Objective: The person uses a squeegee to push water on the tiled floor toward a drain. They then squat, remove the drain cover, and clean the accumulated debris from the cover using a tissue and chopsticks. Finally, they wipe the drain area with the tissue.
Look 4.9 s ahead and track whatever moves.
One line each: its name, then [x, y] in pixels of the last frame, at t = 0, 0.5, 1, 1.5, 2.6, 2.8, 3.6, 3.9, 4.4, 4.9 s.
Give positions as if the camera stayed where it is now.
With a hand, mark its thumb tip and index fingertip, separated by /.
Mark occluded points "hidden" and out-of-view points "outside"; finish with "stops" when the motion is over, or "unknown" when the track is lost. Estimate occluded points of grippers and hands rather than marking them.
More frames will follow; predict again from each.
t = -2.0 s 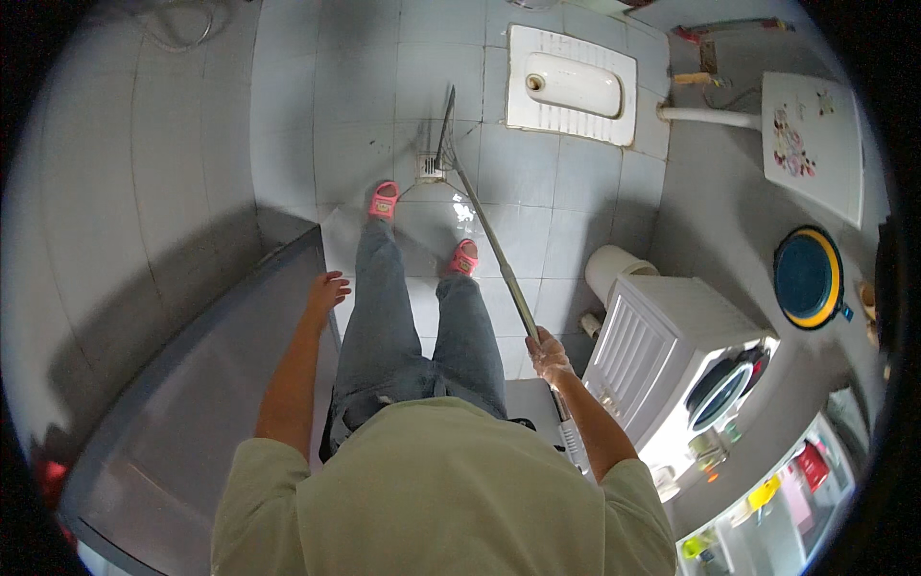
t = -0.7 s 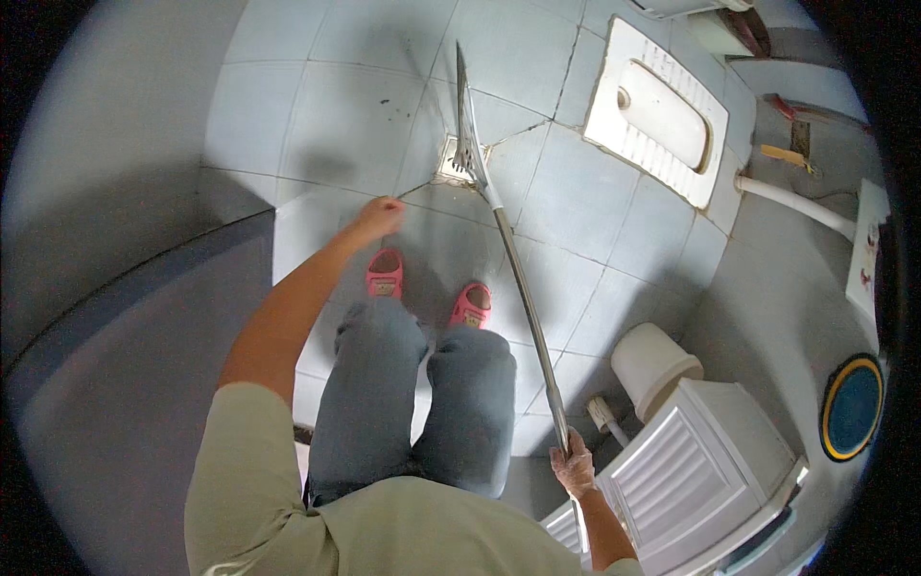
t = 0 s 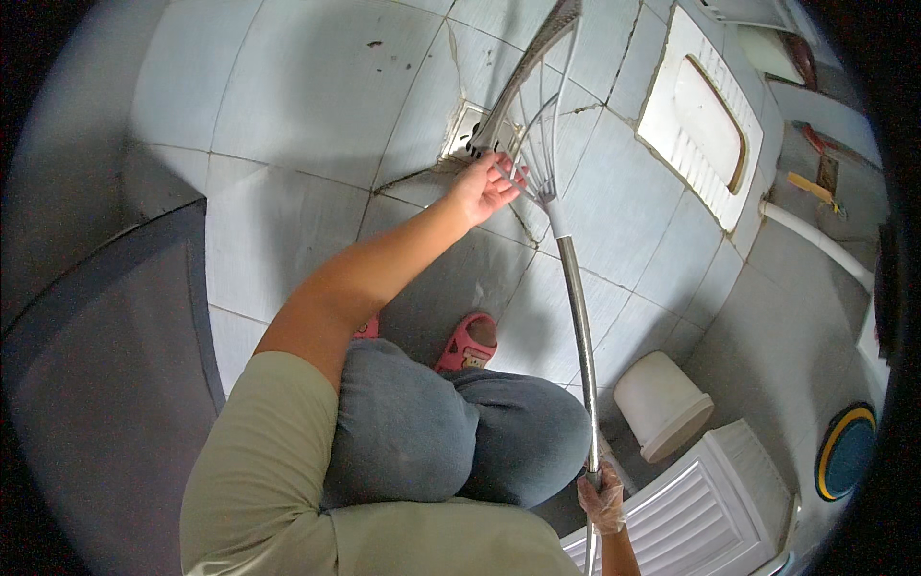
long-handled floor squeegee: [571, 274] [574, 276] [583, 274] [583, 278] [614, 285] [620, 289] [605, 294] [602, 290] [607, 286] [623, 268]
square slotted metal drain cover: [473, 135] [473, 135] [473, 135] [473, 135] [473, 135] [473, 135] [470, 134] [468, 136] [462, 134] [438, 142]
left hand: [491, 152]/[502, 158] [479, 135]/[488, 142] [477, 136]/[489, 141] [452, 151]/[453, 150] [441, 147]/[455, 134] [448, 132]/[448, 122] [454, 132]/[444, 121] [451, 127]/[450, 103] [452, 154]/[444, 106] [437, 162]/[431, 114]
right hand: [578, 480]/[582, 467] [583, 478]/[587, 465] [592, 475]/[596, 459] [607, 462]/[588, 456] [601, 448]/[582, 439] [600, 437]/[585, 429] [585, 428]/[569, 423] [582, 427]/[568, 420] [582, 422]/[570, 415] [595, 427]/[588, 418]

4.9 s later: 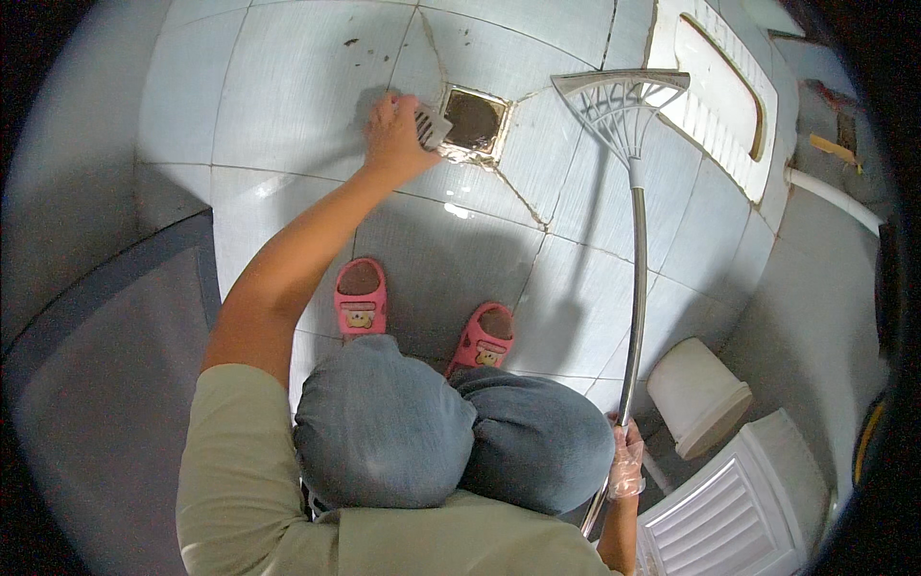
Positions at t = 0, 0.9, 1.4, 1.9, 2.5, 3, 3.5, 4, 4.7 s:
square slotted metal drain cover: [426, 128] [380, 146] stops
left hand: [431, 150]/[416, 102] [476, 176]/[477, 138] [475, 175]/[477, 139] [475, 172]/[475, 135] [476, 174]/[479, 140] [491, 173]/[486, 134] [485, 155]/[486, 129] [464, 137]/[483, 126] [459, 162]/[468, 143]
right hand: [617, 425]/[611, 415] [615, 433]/[610, 427] [613, 433]/[609, 425] [612, 433]/[606, 426] [611, 430]/[604, 425] [614, 430]/[609, 423] [612, 431]/[611, 424] [615, 455]/[619, 441] [616, 454]/[622, 444]

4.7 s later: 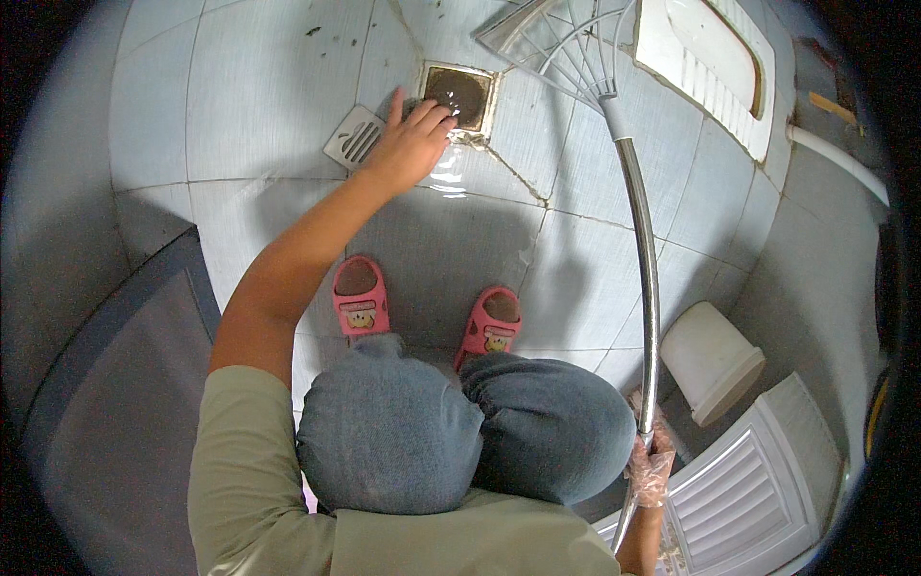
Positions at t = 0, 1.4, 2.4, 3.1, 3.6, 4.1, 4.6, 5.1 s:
long-handled floor squeegee: [643, 219] [647, 214] [631, 176] outside hidden hidden hidden hidden
square slotted metal drain cover: [357, 140] [357, 140] [319, 144] [286, 177] [286, 177] hidden hidden hidden
left hand: [445, 143]/[452, 121] [421, 141]/[422, 120] [322, 174]/[303, 138] [84, 474]/[67, 445] unknown
right hand: [632, 436]/[638, 423] [628, 425]/[635, 407] [646, 405]/[646, 380] outside unknown

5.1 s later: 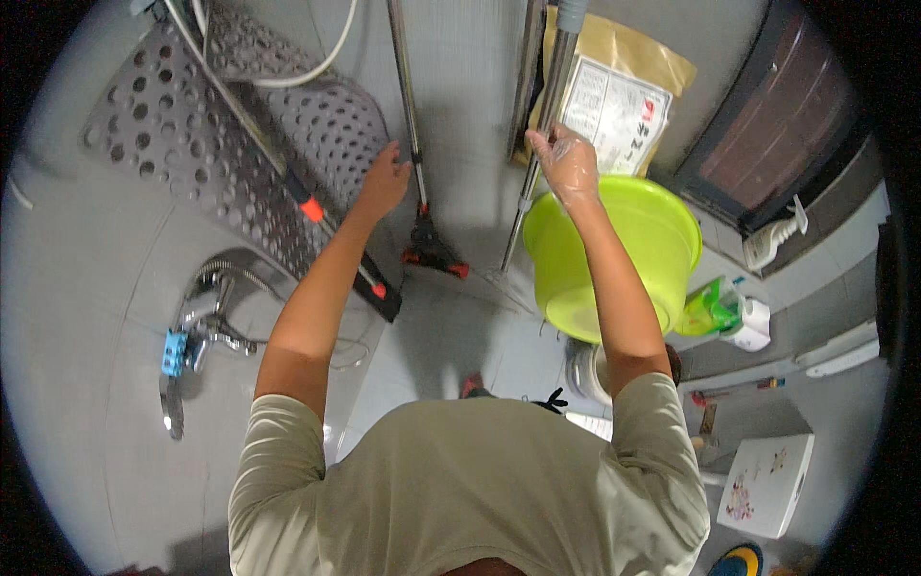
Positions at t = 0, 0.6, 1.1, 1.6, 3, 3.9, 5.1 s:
long-handled floor squeegee: [544, 130] [457, 69] [440, 81] [424, 96] hidden hidden hidden
black and orange sponge mop: [413, 144] [407, 108] [419, 112] [377, 124] hidden hidden hidden
left hand: [410, 166]/[396, 145] [410, 104]/[404, 101] [417, 112]/[411, 110] [424, 138]/[418, 119] [652, 412]/[651, 405] [703, 515]/[692, 509] outside/[701, 574]
right hand: [530, 135]/[546, 138] [453, 86]/[464, 86] [434, 101]/[451, 106] [545, 347]/[548, 349] unknown

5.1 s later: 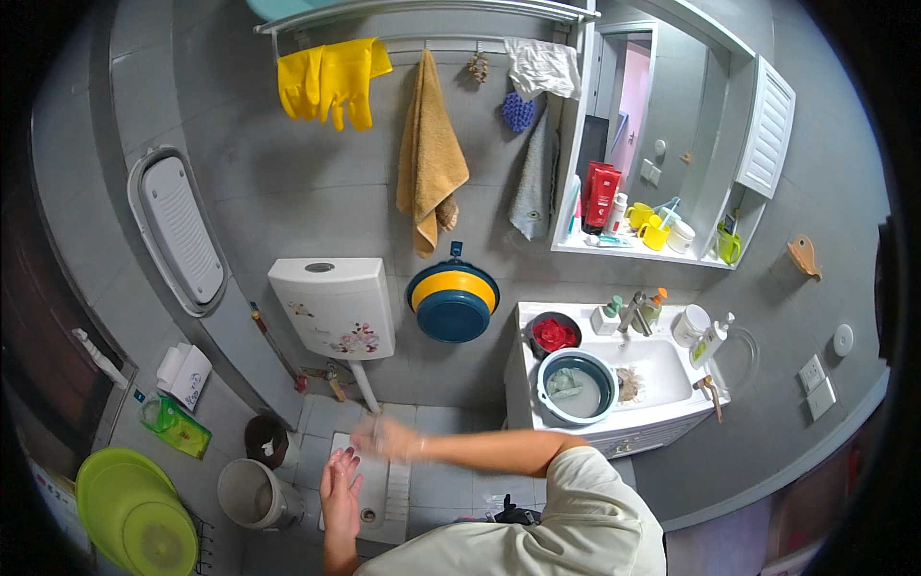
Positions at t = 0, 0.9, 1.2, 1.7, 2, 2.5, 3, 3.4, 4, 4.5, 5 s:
white tissue: [543, 68] [422, 343] [414, 523] outside outside outside outside outside outside stops
wooden chopsticks: hidden [489, 324] [459, 428] outside outside outside outside [464, 570] outside stops
left hand: [337, 464]/[345, 456] [340, 387]/[390, 349] [389, 539]/[360, 498] outside outside outside outside outside outside stops
right hand: [359, 444]/[356, 440] [460, 337]/[467, 340] [464, 454]/[455, 443] outside outside outside outside [468, 573]/[465, 569] outside outside outside

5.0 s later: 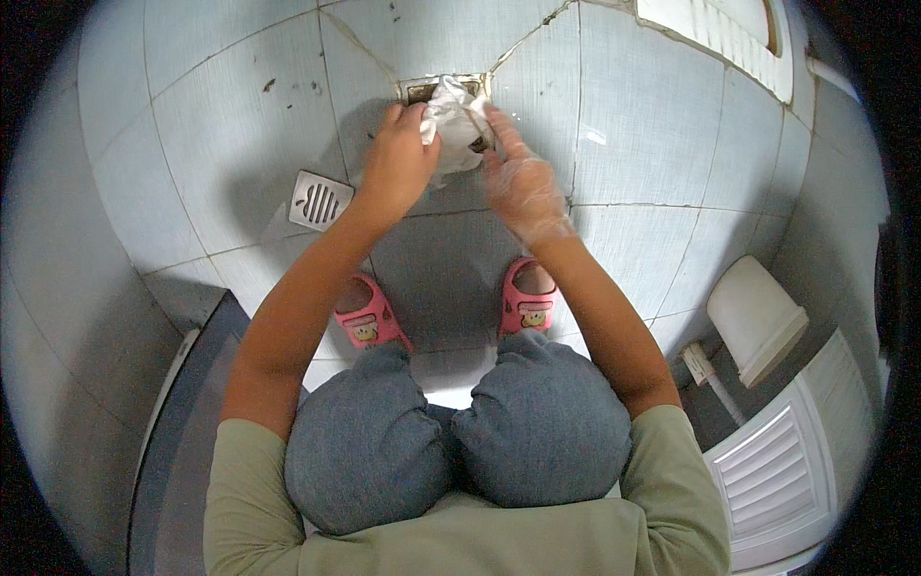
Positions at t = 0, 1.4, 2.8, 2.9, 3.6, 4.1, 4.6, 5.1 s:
white tissue: [455, 124] [455, 119] [448, 101] [450, 102] [455, 126] [451, 106] [449, 115] [453, 120]
wooden chopsticks: [488, 135] [476, 123] hidden hidden [463, 144] [456, 126] [452, 135] hidden
left hand: [434, 133]/[421, 103] [440, 141]/[440, 113] [455, 135]/[464, 112] [457, 138]/[464, 117] [436, 158]/[444, 127] [441, 142]/[440, 120] [434, 155]/[434, 137] [439, 150]/[450, 121]
right hand: [496, 151]/[497, 112] [485, 131]/[466, 102] [496, 141]/[482, 115] [492, 148]/[483, 126] [477, 166]/[471, 143] [464, 133]/[455, 105] [468, 153]/[450, 129] [494, 147]/[475, 116]

